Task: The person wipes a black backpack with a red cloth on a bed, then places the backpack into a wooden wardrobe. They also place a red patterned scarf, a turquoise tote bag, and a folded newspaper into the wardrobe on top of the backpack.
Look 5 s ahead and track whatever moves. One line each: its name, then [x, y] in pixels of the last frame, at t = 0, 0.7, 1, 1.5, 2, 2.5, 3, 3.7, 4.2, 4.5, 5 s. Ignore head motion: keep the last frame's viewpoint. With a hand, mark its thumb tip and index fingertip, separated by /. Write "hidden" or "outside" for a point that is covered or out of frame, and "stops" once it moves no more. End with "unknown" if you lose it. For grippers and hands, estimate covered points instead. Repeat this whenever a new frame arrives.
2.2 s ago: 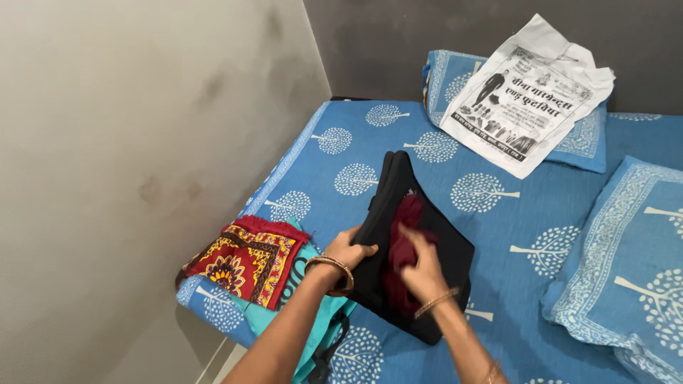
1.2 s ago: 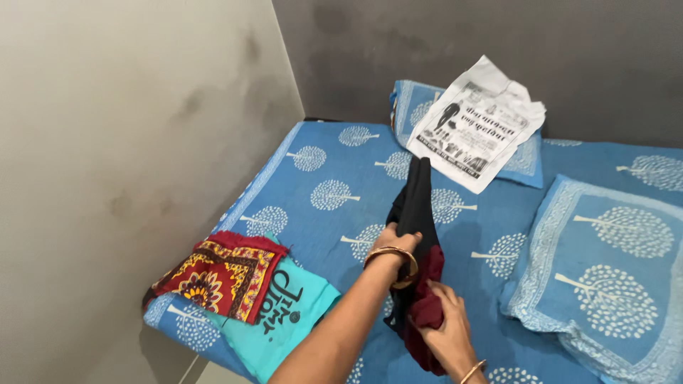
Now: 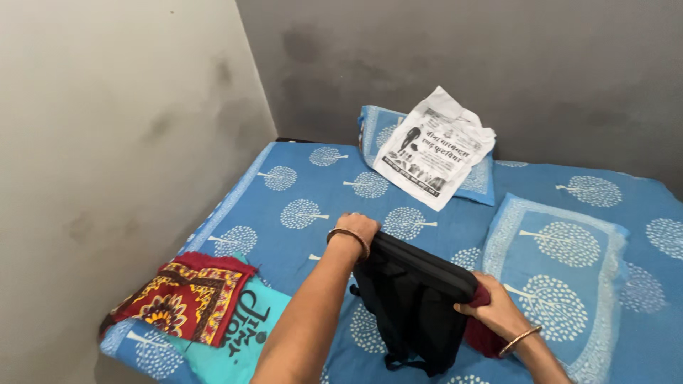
black backpack: [414, 299] [400, 311] [389, 314] [389, 299] [352, 306] [379, 295] [374, 299] [376, 282] [380, 267] [375, 264] [376, 253]
dark red cloth: [482, 320] [478, 266] [469, 272] [461, 257] [413, 263] [479, 232] [362, 255] [359, 243] [375, 342] [415, 279] [393, 298]
left hand: [361, 246]/[374, 230] [367, 300]/[355, 266] [362, 295]/[347, 261] [328, 299]/[320, 269] [318, 286]/[310, 264] [336, 278]/[325, 260] [335, 272]/[328, 258] [336, 251]/[330, 239] [338, 244]/[329, 232] [368, 237]/[353, 204] [363, 227]/[361, 197]
right hand: [455, 308]/[455, 279] [474, 271]/[469, 244] [432, 288]/[425, 253] [442, 269]/[433, 241] [370, 281]/[366, 250] [469, 208]/[467, 188] [368, 263]/[359, 228] [367, 279]/[364, 234] [380, 348]/[376, 330] [427, 273]/[430, 249] [400, 318]/[395, 284]

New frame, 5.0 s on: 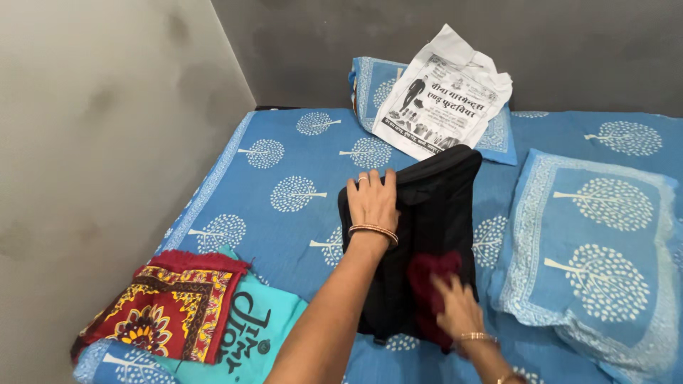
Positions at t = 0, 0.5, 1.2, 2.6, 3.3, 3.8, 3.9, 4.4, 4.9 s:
black backpack: [416, 243] [403, 238] [400, 236] [390, 239] [398, 235] [403, 242] [403, 244] [406, 247] [401, 245]
dark red cloth: [432, 290] [444, 301] [389, 265] [399, 201] [404, 265] [401, 238] [401, 238] [388, 199] [364, 194]
left hand: [393, 209]/[387, 168] [399, 270]/[374, 238] [353, 259]/[339, 262] [347, 237]/[342, 246] [360, 243]/[346, 243] [383, 269]/[372, 267] [383, 272]/[372, 271] [380, 278]/[370, 276] [379, 278]/[374, 278]
right hand: [444, 314]/[433, 272] [465, 312]/[451, 290] [381, 298]/[366, 272] [374, 217]/[372, 202] [422, 263]/[401, 258] [398, 252]/[403, 225] [403, 256]/[400, 233] [392, 203]/[384, 184] [368, 218]/[361, 198]

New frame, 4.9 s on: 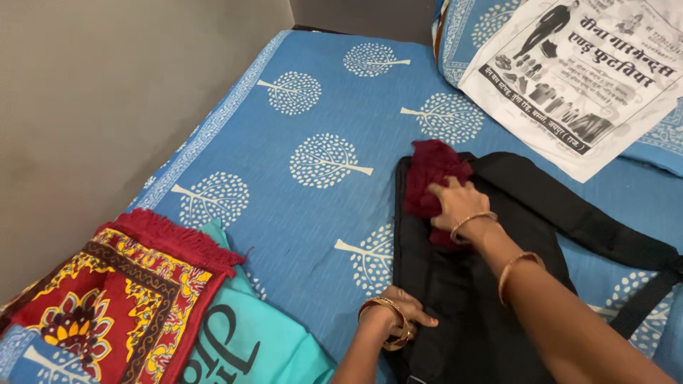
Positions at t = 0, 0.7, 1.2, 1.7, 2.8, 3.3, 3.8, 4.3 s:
black backpack: [480, 279] [493, 289] [497, 282] [469, 263] [487, 283] [504, 286] [513, 305] [514, 311]
dark red cloth: [435, 183] [456, 367] [676, 210] outside [494, 218] [499, 334] outside outside
left hand: [433, 323]/[421, 315] [391, 351]/[387, 341] [499, 246]/[487, 226] [577, 203]/[533, 205] [466, 296]/[462, 301] [490, 322]/[448, 276] outside outside
right hand: [435, 226]/[429, 189] outside/[463, 374] outside outside [511, 276]/[476, 243] outside/[494, 372] outside outside

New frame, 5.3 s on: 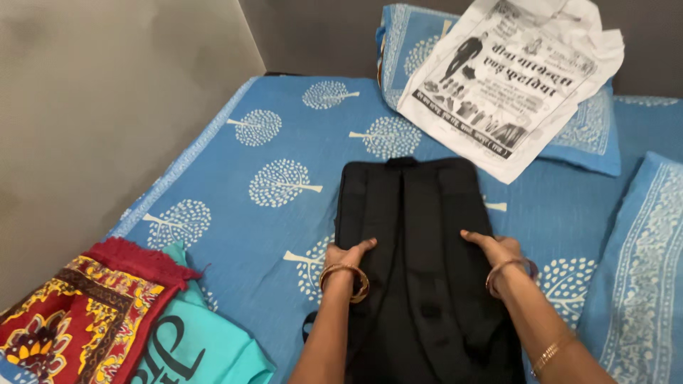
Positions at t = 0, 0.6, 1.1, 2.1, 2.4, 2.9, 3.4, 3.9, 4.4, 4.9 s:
black backpack: [422, 272] [461, 247] [431, 305] [407, 382] [407, 338] [365, 310] [351, 307] [354, 357] [391, 345] [404, 289]
left hand: [374, 239]/[334, 246] [372, 239]/[334, 217] [507, 165]/[316, 244] [437, 307]/[442, 201] [385, 292]/[370, 184] [355, 231]/[307, 171] [313, 208]/[295, 160] [300, 344]/[296, 212] [248, 330]/[264, 248] [230, 182]/[251, 180]
right hand: [463, 234]/[478, 245] [587, 225]/[577, 190] [627, 363]/[642, 280] [622, 285]/outside [488, 300]/[530, 271] [457, 317]/[503, 293] [427, 278]/[461, 260] [315, 197]/[347, 150] [501, 160]/[517, 177] [296, 293]/[374, 218]

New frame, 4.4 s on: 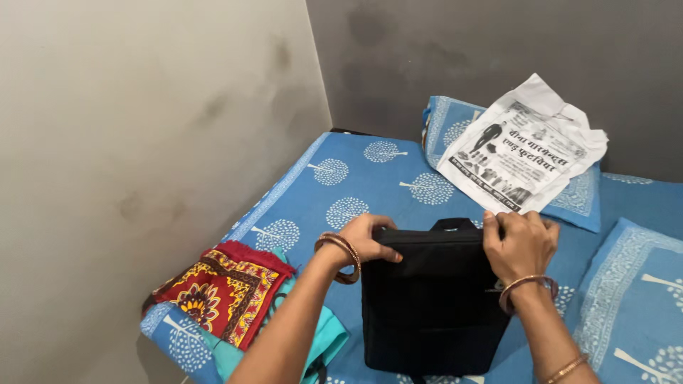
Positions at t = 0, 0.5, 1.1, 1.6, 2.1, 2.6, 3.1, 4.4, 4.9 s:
black backpack: [435, 299] [438, 277] [417, 275] [401, 293] [413, 295] [394, 279] outside hidden hidden
left hand: [394, 260]/[392, 237] [375, 212]/[374, 212] [385, 267]/[356, 245] [376, 309]/[345, 320] [382, 299]/[341, 303] [340, 308]/[293, 306] outside unknown
right hand: [482, 212]/[491, 219] [408, 252]/[439, 227] [459, 287]/[484, 280] [439, 285]/[463, 274] [459, 306]/[470, 302] [469, 292]/[467, 270] [315, 362]/[311, 325] outside outside

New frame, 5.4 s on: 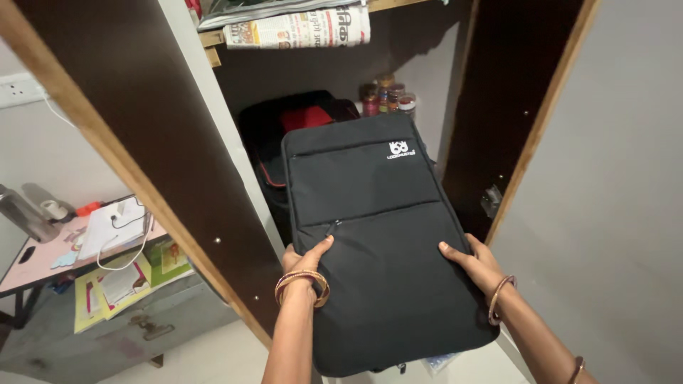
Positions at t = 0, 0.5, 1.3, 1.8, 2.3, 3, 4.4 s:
black backpack: [382, 240] [335, 161] [314, 102] [311, 73] [299, 62] [289, 47] [288, 95]
left hand: [331, 238]/[313, 240] [304, 175]/[285, 185] [287, 119]/[266, 130] [286, 105]/[275, 105] [273, 84]/[256, 90] [274, 81]/[254, 86] [361, 151]/[363, 149]
right hand: [440, 244]/[451, 239] [389, 178]/[399, 183] [356, 125]/[359, 124] [352, 90]/[355, 91] [322, 68]/[325, 72] [310, 77]/[314, 54] [365, 145]/[362, 145]

